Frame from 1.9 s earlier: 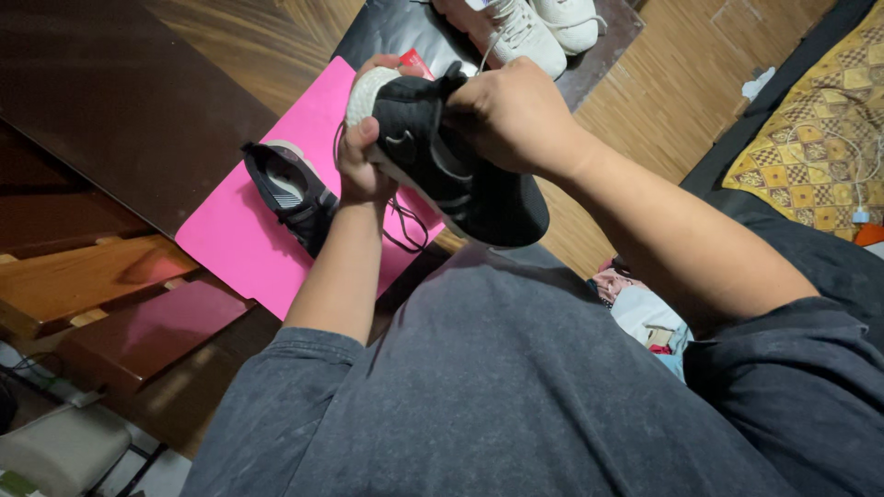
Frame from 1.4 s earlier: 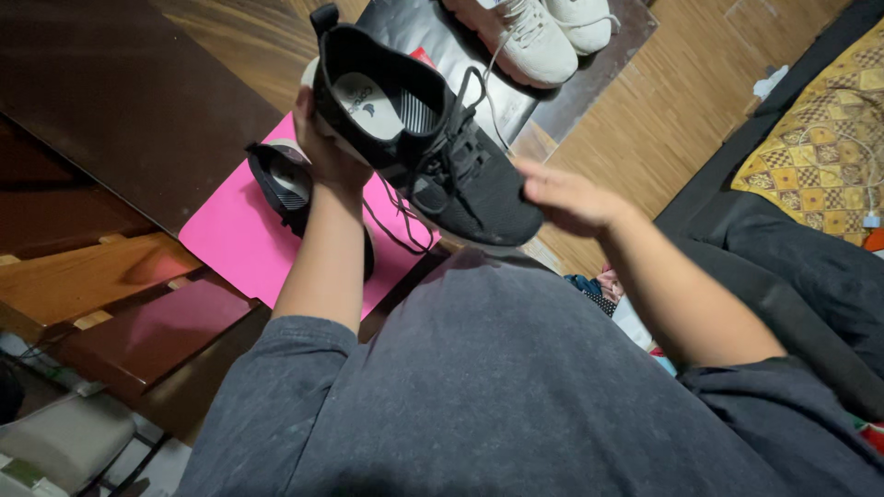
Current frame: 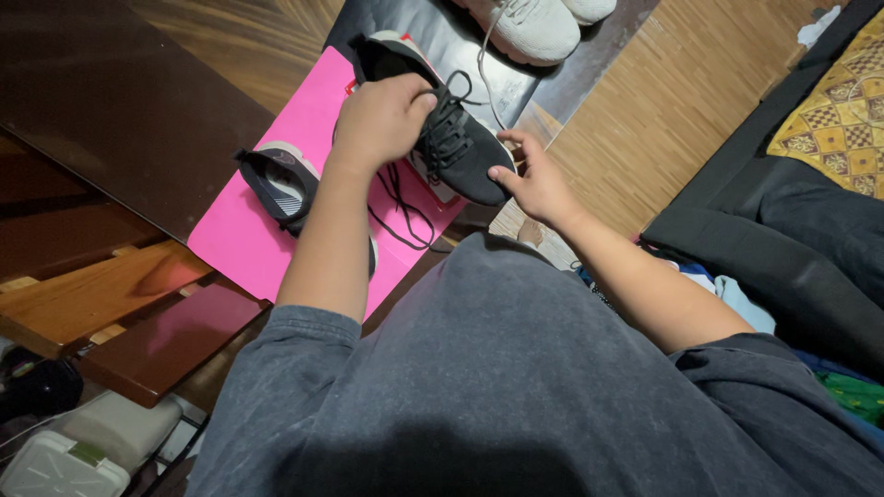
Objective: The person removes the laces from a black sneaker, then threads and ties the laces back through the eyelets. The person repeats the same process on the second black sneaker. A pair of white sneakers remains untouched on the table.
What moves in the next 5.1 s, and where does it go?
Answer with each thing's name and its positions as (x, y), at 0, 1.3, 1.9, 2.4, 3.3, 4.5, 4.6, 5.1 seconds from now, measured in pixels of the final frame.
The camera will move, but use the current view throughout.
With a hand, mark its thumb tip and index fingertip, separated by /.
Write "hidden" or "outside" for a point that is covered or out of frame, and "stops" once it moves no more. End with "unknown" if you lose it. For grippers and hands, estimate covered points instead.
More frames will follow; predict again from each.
black lace-up sneaker: (435, 127) outside outside outside (501, 18) stops
left hand: (428, 97)/(425, 93) outside outside outside outside outside/(479, 7) stops
right hand: (492, 173)/(502, 135) (580, 9)/(589, 17) outside (612, 6)/outside (537, 49)/outside (520, 1)/outside (521, 2)/outside (524, 16)/(518, 8)

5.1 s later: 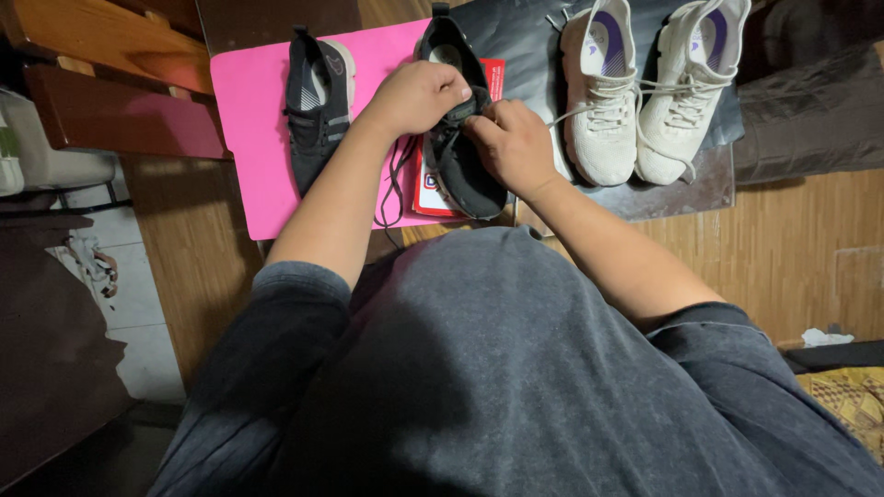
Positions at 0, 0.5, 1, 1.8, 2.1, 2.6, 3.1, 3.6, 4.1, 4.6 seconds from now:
left hand: (465, 91)/(459, 92) (469, 98)/(466, 81) (476, 85)/(460, 97) (439, 93)/(429, 78) (446, 156)/(433, 136) (449, 155)/(439, 125) (451, 157)/(446, 117) (428, 138)/(423, 141) (432, 136)/(419, 146) (447, 160)/(425, 145)
right hand: (472, 137)/(469, 126) (481, 134)/(480, 115) (483, 131)/(485, 110) (502, 114)/(500, 95) (503, 126)/(507, 118) (509, 132)/(508, 135) (515, 130)/(517, 124) (525, 120)/(530, 125) (509, 125)/(528, 140) (513, 147)/(525, 121)

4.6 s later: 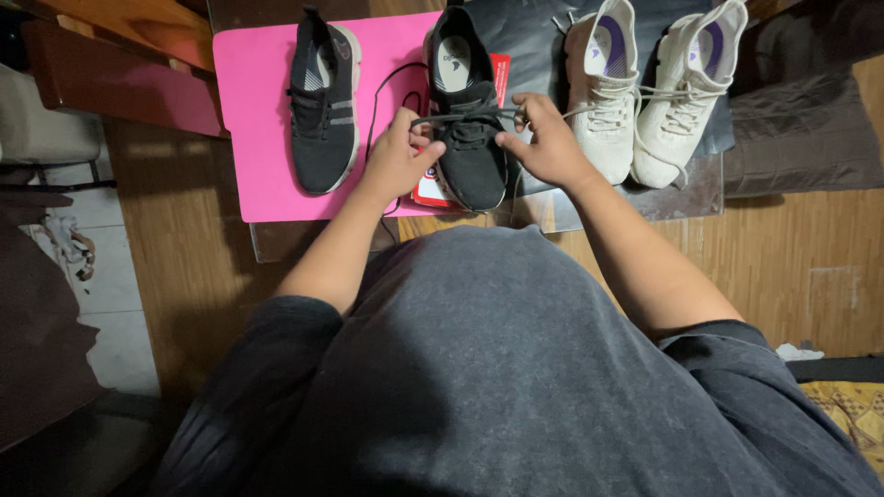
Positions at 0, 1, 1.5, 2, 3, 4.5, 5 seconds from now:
black lace-up sneaker: (464, 112) (461, 128) (466, 137) (471, 138) stops
left hand: (438, 148)/(418, 132) (475, 203)/(435, 148) (450, 162)/(441, 141) (470, 146)/(473, 141) (421, 106)/(419, 93) (468, 138)/(470, 132) (469, 137)/(469, 128)
right hand: (503, 138)/(516, 114) (472, 186)/(482, 197) (477, 174)/(493, 172) (492, 175)/(499, 185) (485, 188)/(511, 169) (475, 214)/(472, 203) (442, 200)/(481, 197)

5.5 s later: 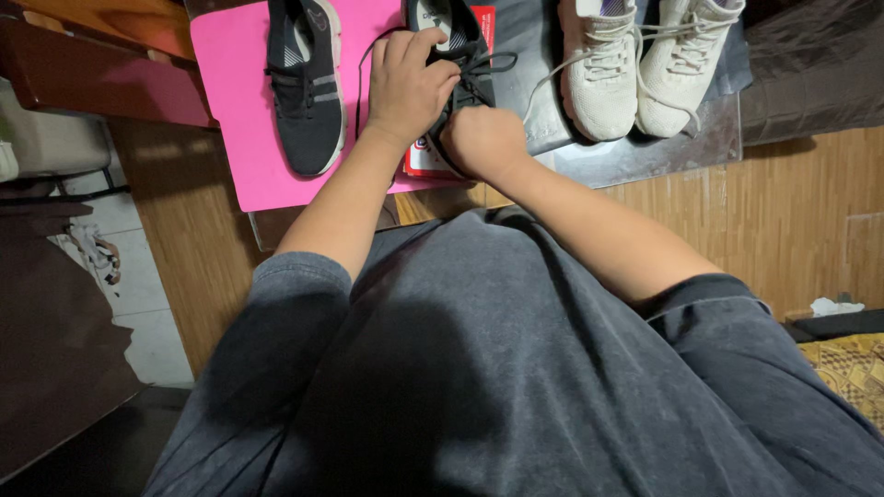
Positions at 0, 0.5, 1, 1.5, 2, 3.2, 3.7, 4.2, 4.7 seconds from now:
black lace-up sneaker: (456, 76) (454, 75) (454, 77) (451, 80) (450, 78) (436, 82) (434, 76) (427, 72) (427, 69)
left hand: (456, 80)/(453, 73) (453, 81)/(447, 72) (451, 84)/(446, 73) (441, 100)/(426, 85) (452, 150)/(441, 140) (450, 121)/(439, 117) (440, 113)/(428, 112) (408, 99)/(387, 89) (417, 102)/(398, 91)
right hand: (450, 129)/(462, 140) (443, 127)/(459, 138) (445, 162)/(465, 168) (505, 112)/(508, 102) (495, 121)/(501, 121) (459, 114)/(472, 101) (457, 97)/(462, 91) (445, 131)/(468, 119) (444, 128)/(461, 127)

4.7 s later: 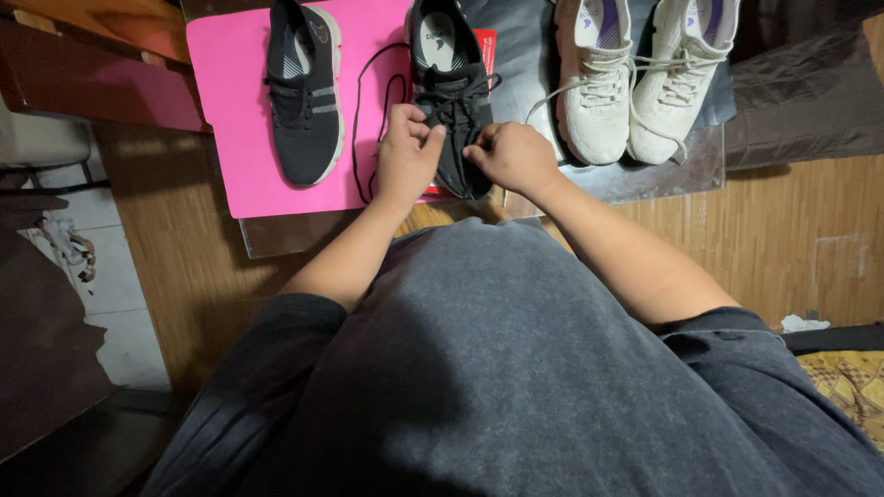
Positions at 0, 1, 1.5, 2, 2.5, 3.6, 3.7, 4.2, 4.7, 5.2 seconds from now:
left hand: (442, 129)/(422, 117) (456, 172)/(459, 160) (469, 183)/(451, 165) (460, 180)/(445, 164) (464, 178)/(457, 162) (465, 153)/(447, 154) (459, 152)/(449, 149) (455, 169)/(437, 145) (446, 163)/(451, 154) (456, 150)/(447, 149)
right hand: (467, 153)/(483, 152) (483, 172)/(478, 159) (483, 180)/(500, 162) (492, 174)/(504, 163) (483, 143)/(479, 123) (480, 156)/(501, 154) (490, 146)/(504, 149) (489, 163)/(511, 157) (502, 159)/(494, 147) (493, 137)/(503, 135)

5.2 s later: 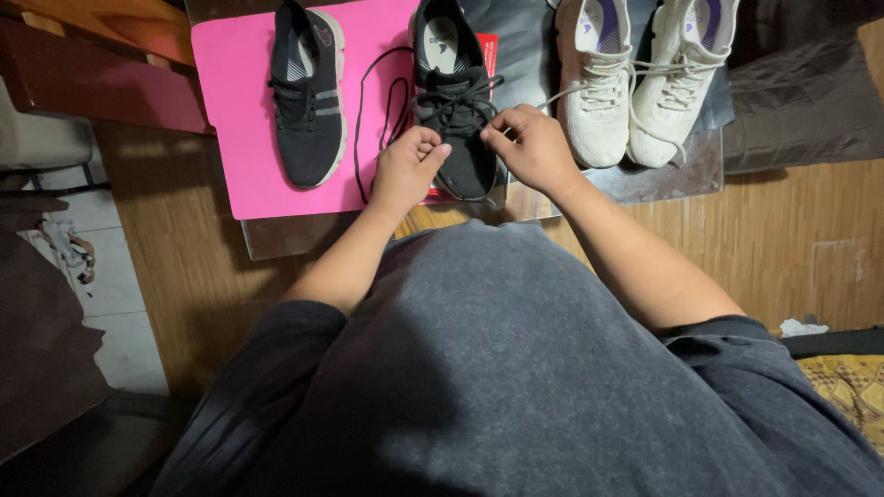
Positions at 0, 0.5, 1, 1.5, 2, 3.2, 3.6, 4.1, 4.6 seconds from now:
left hand: (446, 148)/(438, 147) (456, 147)/(444, 136) (453, 143)/(451, 152) (454, 149)/(449, 148) (452, 142)/(446, 134) (445, 211)/(444, 192) (436, 152)/(418, 130) (441, 163)/(427, 128) (430, 165)/(413, 130)
right hand: (483, 134)/(493, 132) (489, 131)/(504, 132) (490, 127)/(498, 139) (484, 138)/(496, 137) (481, 131)/(487, 130) (475, 201)/(473, 195) (490, 152)/(500, 118) (483, 175)/(483, 118) (490, 183)/(504, 125)

